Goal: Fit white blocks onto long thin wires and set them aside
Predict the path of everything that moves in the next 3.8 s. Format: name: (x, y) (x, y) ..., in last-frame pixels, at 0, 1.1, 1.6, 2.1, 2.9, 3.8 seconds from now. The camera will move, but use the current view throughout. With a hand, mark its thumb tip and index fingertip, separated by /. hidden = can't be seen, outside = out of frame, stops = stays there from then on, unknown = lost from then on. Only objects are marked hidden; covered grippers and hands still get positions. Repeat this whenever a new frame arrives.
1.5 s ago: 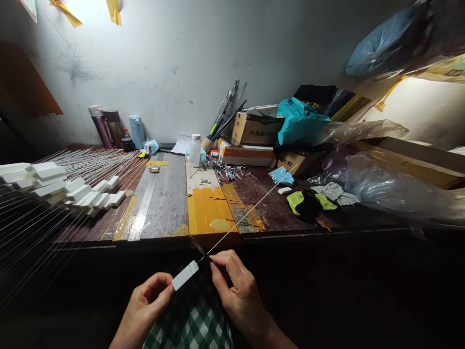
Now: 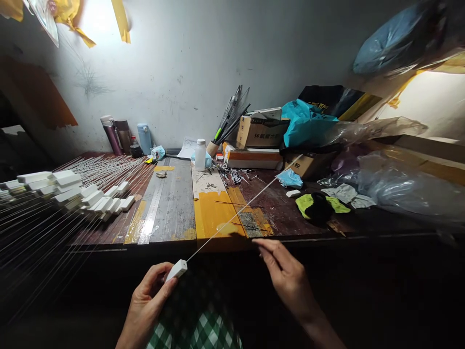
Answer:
white block on thin wire: (177, 270) (102, 259) (124, 287) (142, 311) (143, 255) (87, 287)
black utility knife: (246, 240) (240, 212) stops
left hand: (178, 279)/(177, 270) (114, 269)/(107, 258) unknown
right hand: (261, 251)/(251, 243) (219, 305)/(204, 306) unknown

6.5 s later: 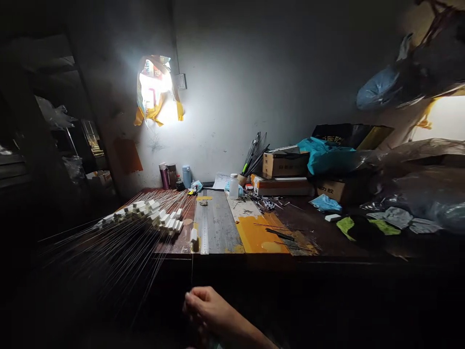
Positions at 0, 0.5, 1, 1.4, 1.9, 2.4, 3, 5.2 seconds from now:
white block on thin wire: (194, 239) (245, 279) (310, 313) (295, 292) (292, 279) (288, 280) (287, 279) (291, 281)

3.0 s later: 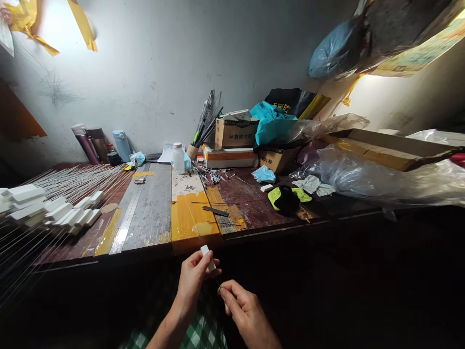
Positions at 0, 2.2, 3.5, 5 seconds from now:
right hand: (222, 288)/(220, 302) (231, 304)/(225, 306) (219, 279)/(220, 294) (207, 287)/(208, 297)

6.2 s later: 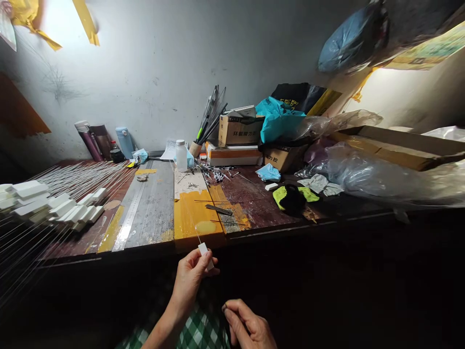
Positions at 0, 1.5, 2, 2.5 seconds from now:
left hand: (212, 252)/(215, 255) (214, 251)/(217, 263) (215, 253)/(216, 265) (215, 254)/(217, 267)
right hand: (225, 305)/(221, 314) (217, 275)/(217, 288) (215, 280)/(214, 292) (215, 280)/(215, 294)

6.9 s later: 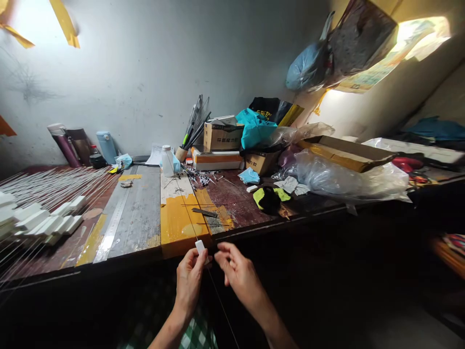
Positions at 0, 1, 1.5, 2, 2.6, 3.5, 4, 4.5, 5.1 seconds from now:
white block on thin wire: (201, 251) (198, 251) (195, 254) (197, 251) (198, 251) (195, 252) (195, 252) (232, 241) (229, 287)
left hand: (206, 251)/(209, 255) (203, 248)/(204, 258) (200, 250)/(202, 260) (203, 248)/(204, 257) (205, 249)/(205, 257) (201, 249)/(201, 260) (201, 250)/(203, 258) (234, 248)/(240, 258) (229, 294)/(234, 291)
right hand: (217, 253)/(216, 248) (210, 282)/(208, 294) (212, 293)/(211, 308) unknown

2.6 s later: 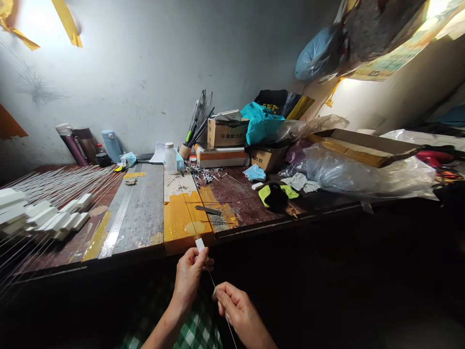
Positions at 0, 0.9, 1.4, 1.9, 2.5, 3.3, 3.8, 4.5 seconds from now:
white block on thin wire: (201, 249) (198, 250) (198, 250) (234, 240) (230, 288) (151, 277) (99, 280) (101, 266)
left hand: (208, 247)/(208, 255) (204, 247)/(204, 258) (204, 248)/(206, 257) (236, 248)/(242, 258) (231, 295)/(236, 291) (156, 283)/(162, 280) (101, 269)/(111, 282) (102, 258)/(110, 270)
right hand: (216, 286)/(214, 303) (212, 283)/(211, 295) (223, 305)/(228, 319) (291, 261)/(274, 244) (263, 257)/(260, 264) (204, 244)/(203, 248) (130, 251)/(126, 254) (112, 242)/(104, 244)

